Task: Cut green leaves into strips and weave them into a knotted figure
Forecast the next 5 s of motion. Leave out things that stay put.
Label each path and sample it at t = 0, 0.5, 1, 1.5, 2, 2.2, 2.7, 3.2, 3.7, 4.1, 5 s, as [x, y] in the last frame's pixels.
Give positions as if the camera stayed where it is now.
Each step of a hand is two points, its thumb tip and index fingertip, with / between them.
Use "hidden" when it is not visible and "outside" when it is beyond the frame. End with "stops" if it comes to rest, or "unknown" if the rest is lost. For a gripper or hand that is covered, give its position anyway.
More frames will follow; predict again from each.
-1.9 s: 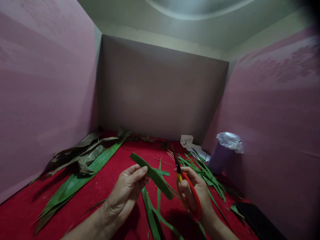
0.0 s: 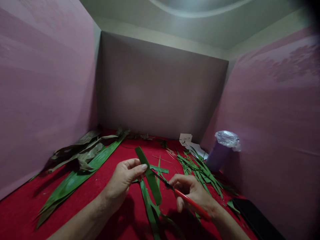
red and yellow scissors: [178, 192] [178, 192] [177, 194] [175, 193] [173, 193] [172, 194] [169, 196] [167, 196] [169, 194] [178, 178] [174, 192]
right hand: [171, 201]/[169, 190] [171, 200]/[171, 189] [171, 199]/[170, 190] [168, 202]/[169, 189] [165, 207]/[166, 191] [164, 206]/[165, 192] [160, 205]/[163, 193] [159, 204]/[161, 195] [161, 197]/[165, 192] [179, 179]/[177, 174] [168, 200]/[167, 185]

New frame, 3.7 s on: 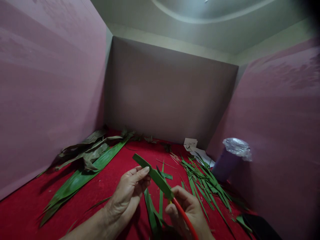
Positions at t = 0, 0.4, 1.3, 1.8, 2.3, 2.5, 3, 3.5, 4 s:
red and yellow scissors: [175, 202] [183, 185] [180, 200] [178, 202] [178, 209] [177, 214] [175, 214] [171, 208] [171, 205]
short stacked green leaf strips: [154, 174] [155, 176] [155, 179] [157, 181] [157, 179] [158, 178] [157, 177] [157, 176] [157, 174]
right hand: [167, 205]/[170, 200] [184, 186]/[182, 180] [172, 208]/[173, 193] [169, 212]/[171, 196] [164, 216]/[169, 198] [163, 216]/[168, 200] [164, 212]/[169, 203] [159, 216]/[166, 207] [162, 210]/[164, 198]

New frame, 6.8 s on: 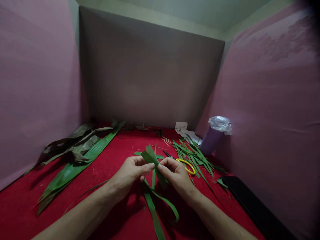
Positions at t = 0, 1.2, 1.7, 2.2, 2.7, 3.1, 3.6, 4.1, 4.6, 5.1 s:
short stacked green leaf strips: [155, 164] [152, 169] stops
left hand: [155, 166]/[158, 164] [150, 158]/[149, 168] [150, 159]/[148, 169] [151, 158]/[149, 168] [150, 159]/[148, 169] [150, 158]/[148, 168] [149, 158]/[147, 169] [150, 158]/[147, 170] [149, 159]/[148, 166] [149, 159]/[149, 163]
right hand: [158, 165]/[161, 171] [156, 173]/[162, 179] [154, 172]/[158, 176] [154, 175]/[159, 179] [152, 171]/[157, 177] stops

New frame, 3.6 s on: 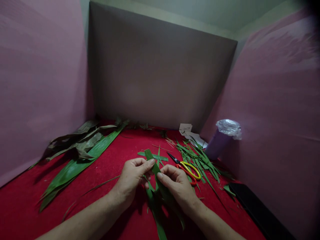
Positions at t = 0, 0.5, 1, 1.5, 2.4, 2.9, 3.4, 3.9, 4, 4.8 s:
short stacked green leaf strips: [156, 171] [156, 170] [156, 169] [156, 170] [163, 167] [168, 163] [163, 165] [161, 168] [161, 168] [168, 163]
long knotted green leaf strip: [154, 209] [154, 209] [154, 209] [154, 209] [152, 206] [165, 199] [165, 202] stops
left hand: [155, 159]/[152, 170] [156, 159]/[152, 171] [155, 160]/[153, 167] [155, 160]/[154, 164] [143, 167]/[140, 167] [156, 169]/[156, 168] [163, 174]/[160, 174] [163, 174]/[162, 166] [163, 174]/[162, 168] [163, 173]/[161, 169]
right hand: [157, 174]/[162, 180] [157, 173]/[162, 179] [158, 173]/[162, 179] [158, 174]/[163, 181] [165, 168]/[168, 175] [168, 163]/[172, 170] [166, 168]/[169, 175] [164, 172]/[167, 177] [164, 173]/[167, 178] [170, 166]/[170, 171]

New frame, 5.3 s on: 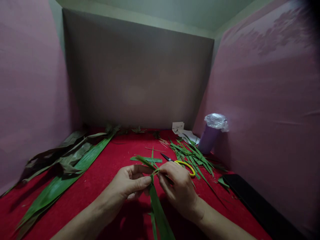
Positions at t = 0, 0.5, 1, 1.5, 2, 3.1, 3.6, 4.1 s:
short stacked green leaf strips: [154, 167] [154, 170] [156, 174] [155, 174] [151, 174] [153, 172] stops

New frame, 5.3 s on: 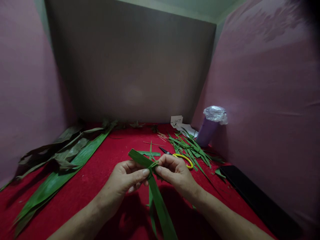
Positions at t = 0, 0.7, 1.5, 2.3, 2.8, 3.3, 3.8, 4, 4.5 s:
short stacked green leaf strips: [151, 165] [151, 163] [151, 165] [144, 159] [143, 159] [142, 158] [139, 159] [137, 161] [137, 158]
left hand: [150, 170]/[152, 167] [148, 167]/[151, 165] [149, 169]/[152, 167] [141, 161]/[142, 160] [140, 161]/[144, 161] [141, 163]/[145, 163] [142, 166]/[144, 162] [141, 169]/[143, 160] [141, 163]/[143, 169]
right hand: [155, 167]/[161, 171] [155, 167]/[159, 171] [158, 162]/[156, 165] [150, 163]/[153, 166] [150, 162]/[154, 166] [153, 164]/[158, 167] [141, 165]/[146, 170] [137, 162]/[137, 170] [145, 157]/[138, 166]

